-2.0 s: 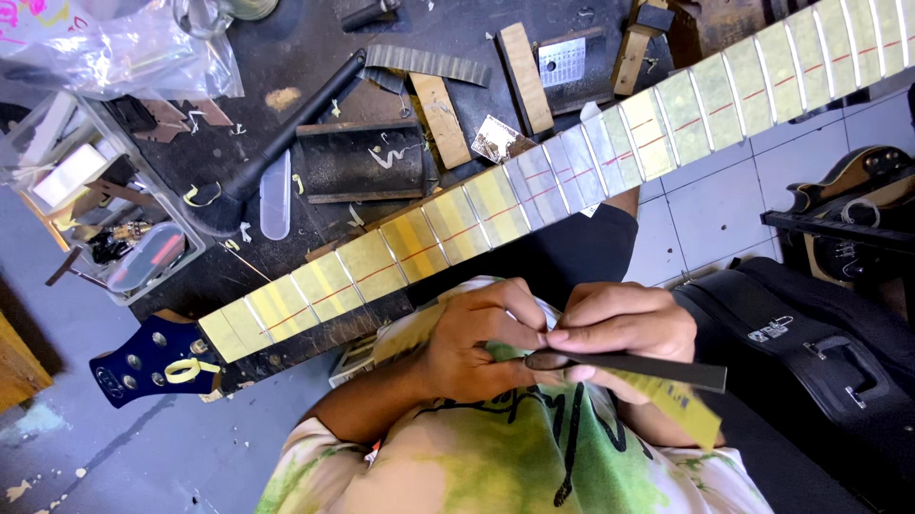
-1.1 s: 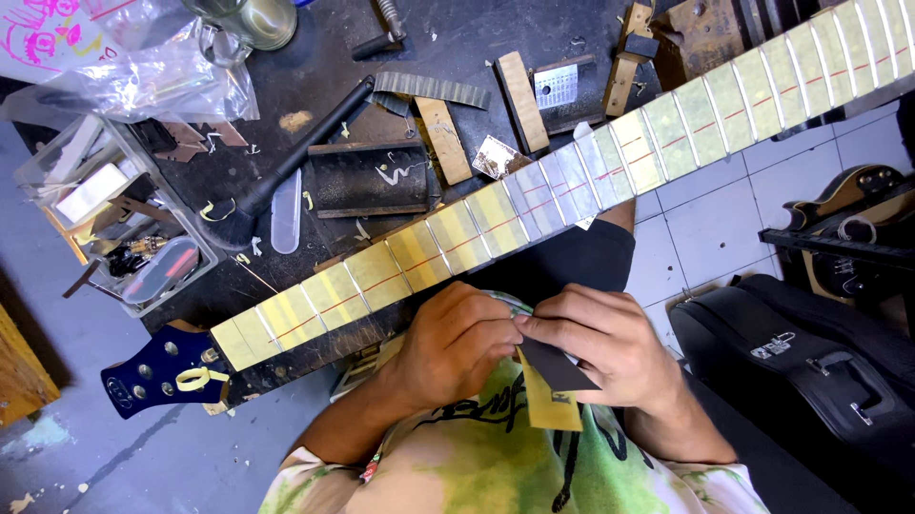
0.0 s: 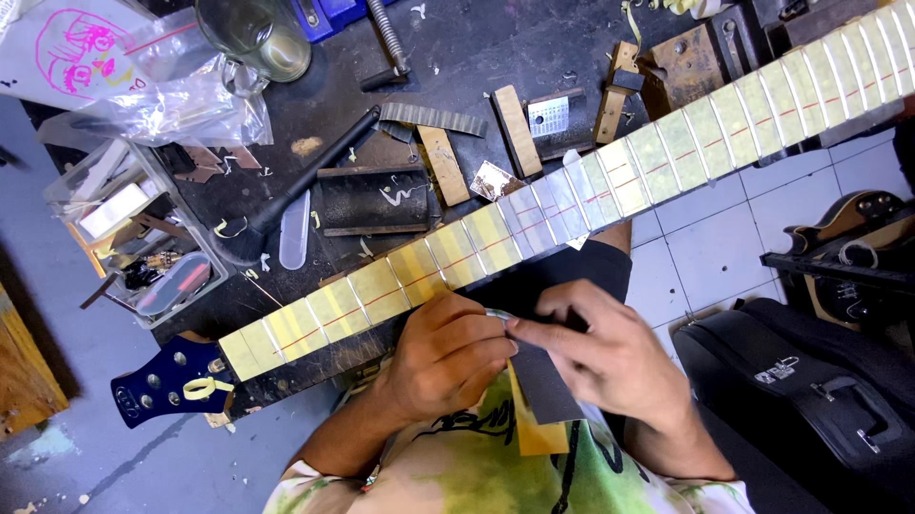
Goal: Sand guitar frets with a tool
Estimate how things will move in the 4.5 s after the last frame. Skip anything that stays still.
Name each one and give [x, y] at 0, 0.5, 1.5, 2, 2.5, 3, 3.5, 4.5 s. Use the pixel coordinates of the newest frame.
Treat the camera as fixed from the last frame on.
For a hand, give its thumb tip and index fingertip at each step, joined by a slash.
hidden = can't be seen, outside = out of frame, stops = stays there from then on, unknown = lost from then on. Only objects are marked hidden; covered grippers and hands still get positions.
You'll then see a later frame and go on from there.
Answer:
folded grey and yellow sandpaper wrapped around a small fret tool: [539, 388] [542, 384] [648, 320] [654, 393] [602, 430] [628, 359] [636, 335] [593, 293]
left hand: [506, 363]/[516, 352] [504, 354]/[508, 352] [623, 284]/[617, 267] [617, 345]/[606, 347] [554, 382]/[550, 387] [470, 488]/outside [460, 434]/[507, 416] [473, 277]/[454, 240]
right hand: [547, 327]/[519, 334] [549, 335]/[515, 309] [600, 287]/[596, 275] [603, 346]/[603, 337] [542, 381]/[544, 364] [551, 334]/[572, 313] [589, 284]/[605, 276] [554, 254]/[574, 243]

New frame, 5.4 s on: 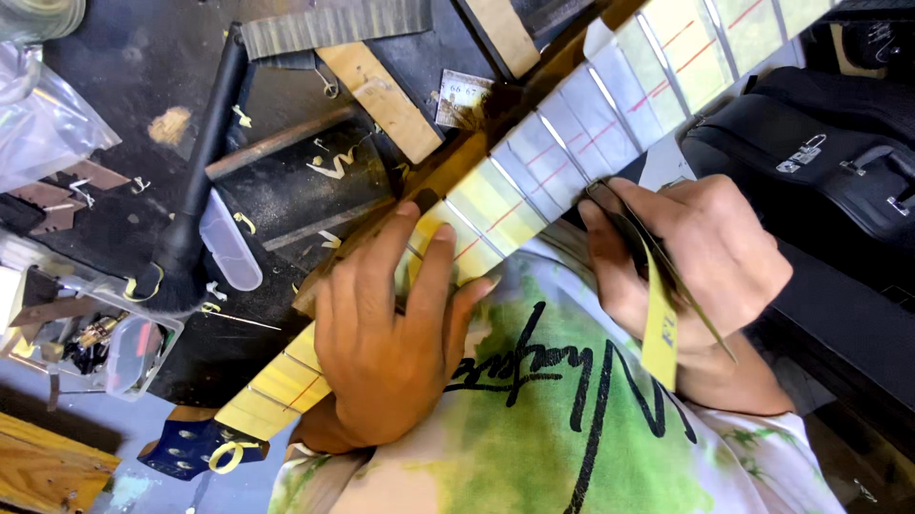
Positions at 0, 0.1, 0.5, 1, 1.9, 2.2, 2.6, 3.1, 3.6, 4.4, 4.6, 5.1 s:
folded grey and yellow sandpaper wrapped around a small fret tool: [652, 268] [645, 254] [613, 247] [530, 157] [667, 269] [522, 164] [652, 271] [648, 262] [540, 195] [648, 282] [587, 246] [649, 283]
right hand: [604, 206]/[595, 222] [569, 183]/[573, 214] [571, 180]/[574, 137] [555, 128]/[550, 110] [600, 200]/[611, 189] [543, 134]/[558, 99] [603, 200]/[615, 170] [586, 237]/[596, 177] [534, 162]/[553, 116] [601, 253]/[613, 188] [562, 171]/[592, 145] [611, 253]/[611, 193]

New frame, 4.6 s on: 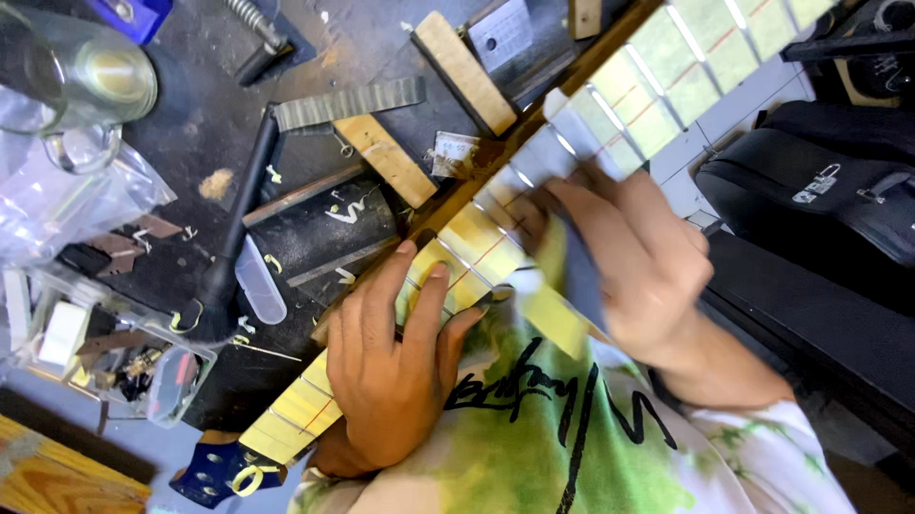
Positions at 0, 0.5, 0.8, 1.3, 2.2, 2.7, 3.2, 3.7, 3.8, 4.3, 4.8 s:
folded grey and yellow sandpaper wrapped around a small fret tool: [560, 271] [611, 302] [471, 187] [575, 270] [639, 353] [636, 391] [600, 368] [617, 332] [620, 331] [626, 344] [616, 358]
left hand: [480, 316]/[448, 274] [478, 314]/[443, 271] [475, 322]/[439, 274] [474, 315]/[437, 272] [497, 343]/[459, 310] [571, 400]/[554, 373] [544, 398]/[528, 379] [557, 365]/[542, 353] [564, 365]/[549, 351] [563, 369]/[549, 353] [555, 371]/[546, 358]
right hand: [534, 207]/[558, 184] [571, 275]/[578, 224] [498, 193]/[515, 163] [543, 209]/[559, 197] [587, 327]/[594, 310] [571, 415]/[568, 391] [556, 400]/[533, 374] [575, 337]/[559, 314] [580, 335]/[564, 311] [583, 351]/[572, 322] [585, 359]/[574, 331]

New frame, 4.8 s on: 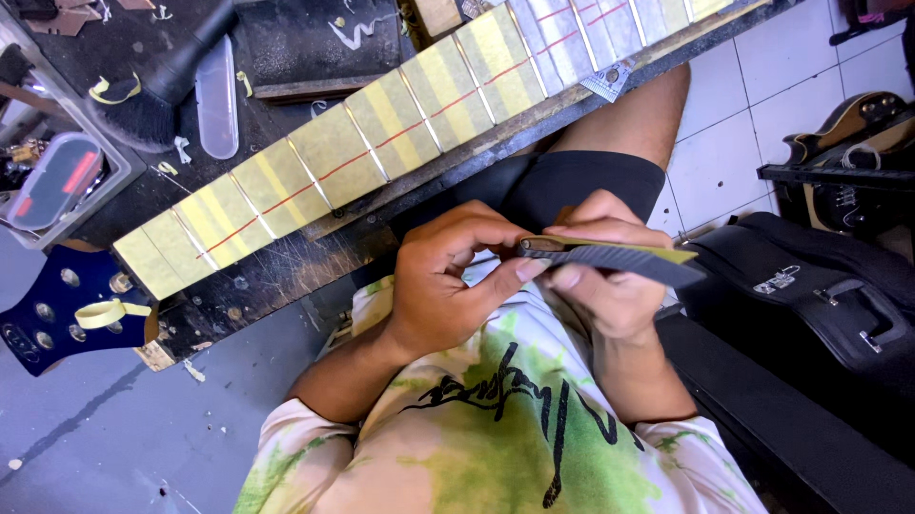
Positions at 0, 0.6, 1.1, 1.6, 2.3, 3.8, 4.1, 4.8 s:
folded grey and yellow sandpaper wrapped around a small fret tool: [608, 257] [613, 311] [589, 314] [570, 278] [556, 254] [482, 334] [499, 306] [505, 209]
left hand: [536, 255]/[531, 238] [554, 292]/[536, 269] [525, 309]/[509, 280] [509, 301]/[491, 280] [514, 278]/[470, 276] [501, 293]/[497, 298] [541, 284]/[536, 269] [550, 200]/[537, 214]
right hand: [570, 264]/[564, 232] [539, 287]/[541, 274] [525, 311]/[517, 287] [502, 322]/[514, 247] [518, 264]/[519, 256] [495, 294]/[503, 296] [537, 284]/[544, 262] [547, 243]/[574, 220]

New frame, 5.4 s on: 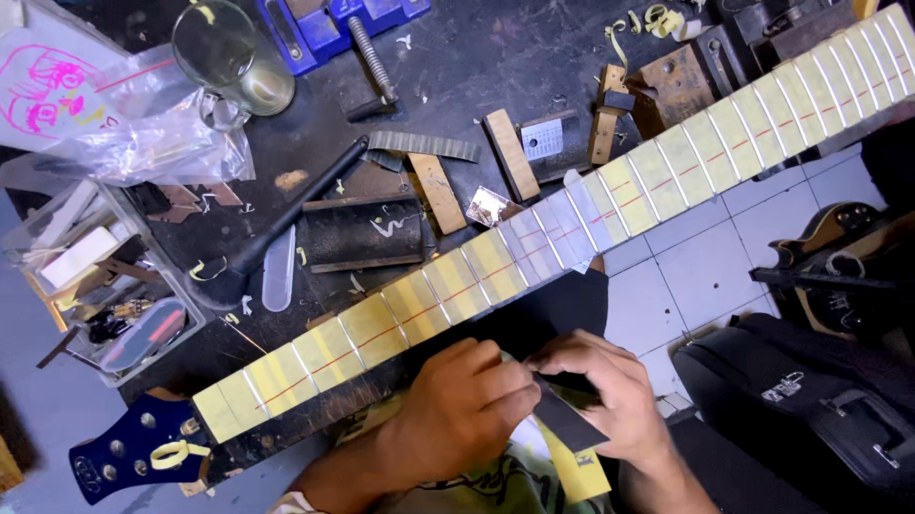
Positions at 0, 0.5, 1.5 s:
folded grey and yellow sandpaper wrapped around a small fret tool: [568, 431] [548, 423] [573, 365]
left hand: [515, 389]/[534, 387] [503, 381]/[494, 405] [482, 399]/[487, 373]
right hand: [543, 394]/[545, 370] [524, 397]/[502, 367] [502, 383]/[503, 361]

